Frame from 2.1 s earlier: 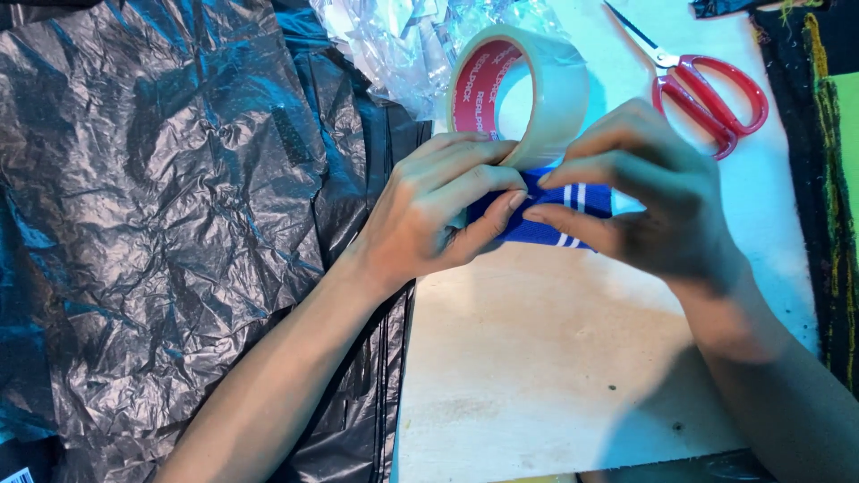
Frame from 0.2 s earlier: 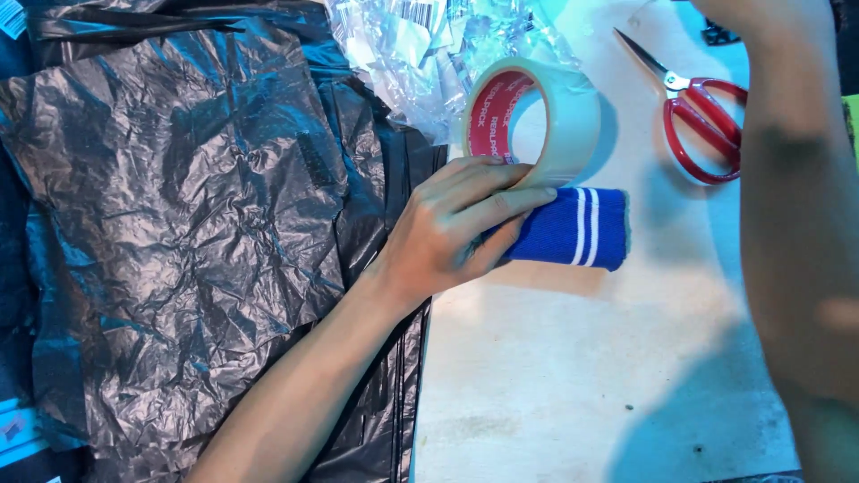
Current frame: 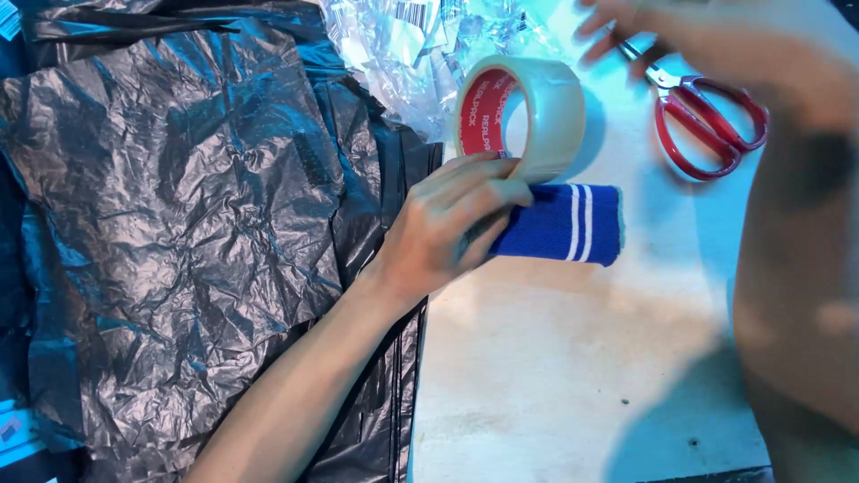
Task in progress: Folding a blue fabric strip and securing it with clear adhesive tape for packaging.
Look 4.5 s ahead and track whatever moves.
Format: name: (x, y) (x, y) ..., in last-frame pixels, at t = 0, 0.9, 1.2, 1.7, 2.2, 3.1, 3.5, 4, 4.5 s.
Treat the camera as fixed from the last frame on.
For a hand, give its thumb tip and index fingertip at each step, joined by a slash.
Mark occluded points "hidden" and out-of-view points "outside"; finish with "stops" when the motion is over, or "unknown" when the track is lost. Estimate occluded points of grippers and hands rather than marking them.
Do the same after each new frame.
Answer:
roll of clear tape: (521, 121) (504, 125) (506, 122) (503, 138) (514, 146) (522, 154) (520, 158) (504, 169) (501, 165)
folded blue fabric with white stripes: (553, 223) (566, 239) stops
red-handled scissors: (686, 99) (686, 99) (686, 99) (686, 99) (686, 99) (686, 99) (702, 108) (711, 113) (717, 67)
small piece of clear tape: hidden hidden hidden hidden (547, 115) (552, 142) (545, 162) hidden hidden
left hand: (513, 213)/(523, 199) (510, 198)/(486, 166) (510, 192)/(476, 130) (515, 192)/(471, 149) (523, 205)/(520, 172) (531, 246)/(540, 236) (545, 223)/(570, 197) (510, 161)/(522, 113) (500, 153)/(500, 95)
right hand: (605, 20)/(584, 21) (529, 73)/(538, 70) (534, 59)/(540, 55) (538, 133)/(549, 97) (569, 103)/(590, 101) (572, 166)/(559, 137) (571, 204)/(555, 157) (712, 149)/(735, 96) (697, 96)/(717, 41)

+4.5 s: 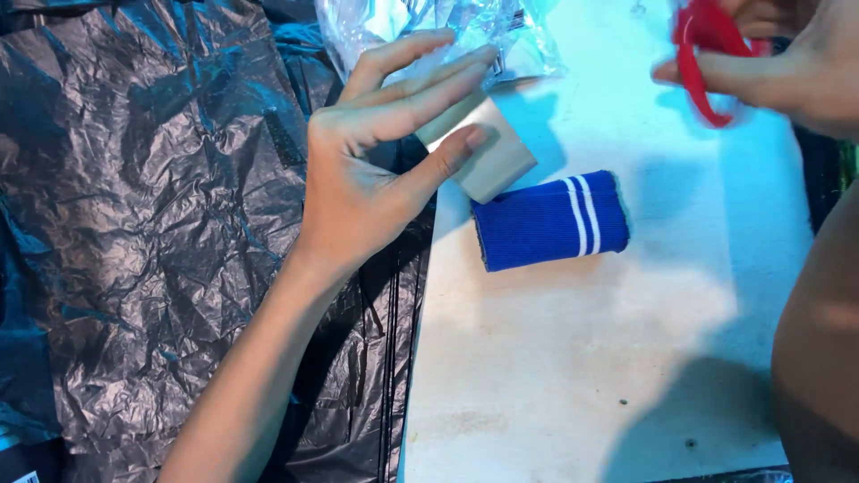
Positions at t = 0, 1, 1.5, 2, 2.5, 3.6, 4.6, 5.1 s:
roll of clear tape: (481, 145) (490, 151) (494, 147) (489, 133) (494, 136) (488, 147) (504, 146) (500, 144)
red-handled scissors: (706, 47) (682, 140) (670, 147) (680, 133) (599, 146) (696, 57) hidden hidden
left hand: (480, 132)/(479, 69) (477, 150)/(492, 96) (485, 171)/(501, 108) (495, 182)/(517, 126) (506, 199)/(530, 136) (485, 161)/(493, 102) (499, 190)/(529, 182) (498, 192)/(475, 218)
right hand: (685, 77)/(707, 19) (670, 194)/(654, 72) (661, 211)/(653, 80) (718, 211)/(659, 71) (590, 199)/(571, 91) (698, 104)/(707, 21) (522, 179)/(502, 148) (521, 146)/(507, 130)

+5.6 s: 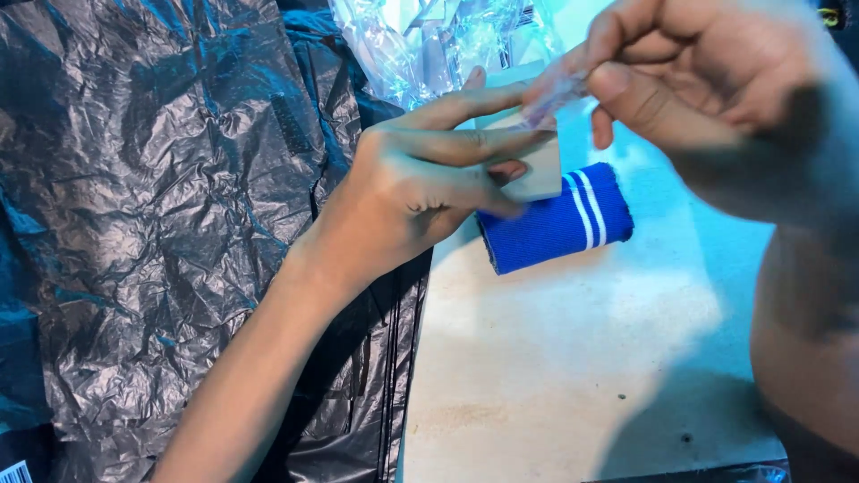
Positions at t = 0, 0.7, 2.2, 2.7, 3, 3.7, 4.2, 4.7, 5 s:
roll of clear tape: (517, 137) (540, 105) stops
folded blue fabric with white stripes: (556, 220) (553, 221) (545, 246) (546, 249) (549, 251) (548, 258) (542, 236) stops
small piece of clear tape: (554, 98) hidden (568, 234) (565, 232) (582, 213) (602, 158) (573, 187) (548, 212) (554, 239)
left hand: (509, 187)/(511, 203) (533, 230)/(502, 189) (572, 263)/(547, 256) (542, 240)/(540, 251) (536, 275)/(573, 221) (527, 277)/(569, 213) (522, 253)/(543, 222) (531, 225)/(557, 197) (516, 207)/(552, 199)
right hand: (602, 99)/(586, 75) (647, 66)/(653, 114) (575, 240)/(539, 142) (577, 230)/(547, 115) (588, 219)/(570, 183) (595, 159)/(609, 144) (579, 200)/(572, 173) (573, 230)/(560, 168) (584, 246)/(564, 212)

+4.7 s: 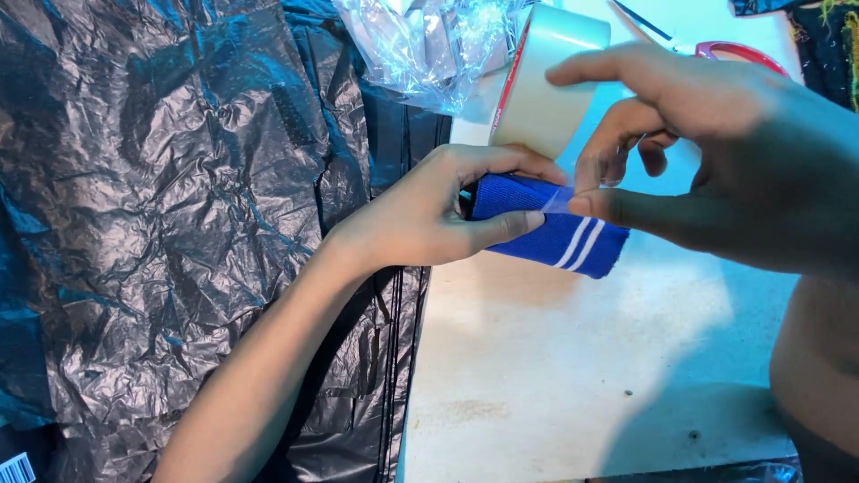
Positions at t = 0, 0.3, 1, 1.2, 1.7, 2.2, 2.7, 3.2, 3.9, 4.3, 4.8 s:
folded blue fabric with white stripes: (550, 225) (551, 226) (546, 229) (546, 229) (541, 230) (538, 222) (548, 230) (546, 230) (553, 252) (552, 258) (548, 258)
small piece of clear tape: (560, 201) (567, 230) (548, 215) (547, 217) (543, 215) (554, 201) (564, 209) (558, 209) (552, 241) (548, 253) (545, 251)
left hand: (543, 216)/(569, 186) (526, 197)/(564, 187) (519, 176)/(556, 186) (519, 176)/(554, 185) (517, 179)/(554, 186) (541, 216)/(561, 181) (535, 223)/(558, 170) (530, 233)/(550, 170) (526, 282)/(557, 175) (519, 288)/(564, 193) (523, 288)/(559, 203)
right hand: (586, 220)/(572, 154) (598, 237)/(576, 201) (561, 209)/(550, 203) (558, 215)/(547, 200) (553, 224)/(540, 189) (544, 220)/(552, 173) (588, 257)/(587, 170) (580, 247)/(579, 167) (564, 220)/(576, 237) (574, 243)/(592, 190) (528, 258)/(547, 250)

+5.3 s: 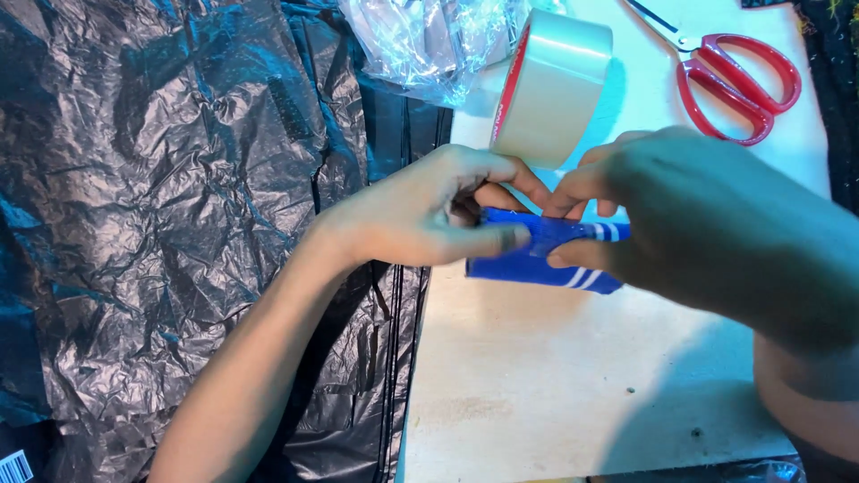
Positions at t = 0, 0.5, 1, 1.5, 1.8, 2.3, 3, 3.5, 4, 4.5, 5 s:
roll of clear tape: (552, 89) (549, 128) (547, 128) (549, 129) (549, 126) (540, 115) (537, 115) (536, 122) stops
left hand: (527, 238)/(549, 218) (502, 105)/(486, 79) (516, 176)/(546, 51) (530, 205)/(543, 49) (531, 202)/(543, 45) (531, 180)/(523, 17) (521, 185)/(523, 25) (518, 188)/(527, 28) (527, 189)/(532, 27) stops
right hand: (564, 269)/(552, 213) (619, 156)/(647, 92) (602, 131)/(583, 70) (551, 223)/(560, 115) (552, 187)/(568, 134) (571, 129)/(584, 139) (567, 119)/(584, 112) (575, 144)/(564, 80) (545, 116)/(577, 106) (549, 152)/(559, 115) (550, 180)/(559, 114)

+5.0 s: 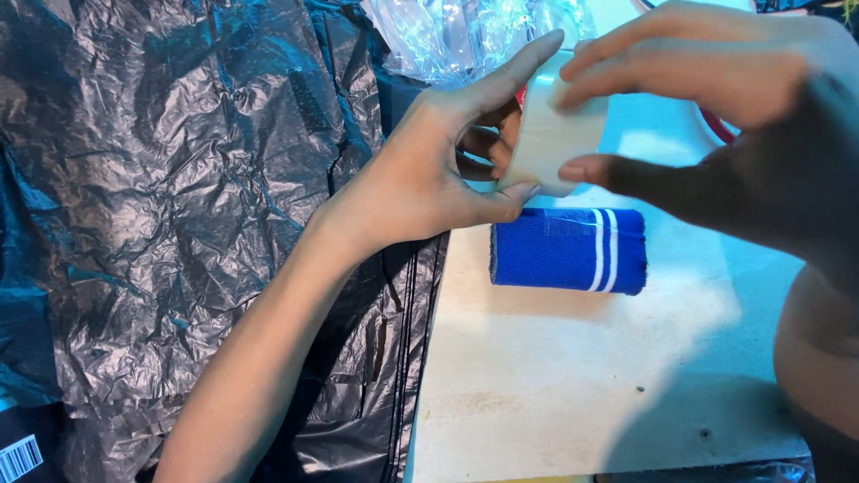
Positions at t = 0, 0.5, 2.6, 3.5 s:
roll of clear tape: (558, 123) (549, 122) hidden outside
left hand: (543, 186)/(550, 31) (529, 122)/(535, 17) (548, 265)/(567, 223) (546, 272)/(524, 210)
right hand: (568, 181)/(578, 116) (577, 140)/(561, 105) (619, 40)/(618, 40) (574, 199)/(582, 178)

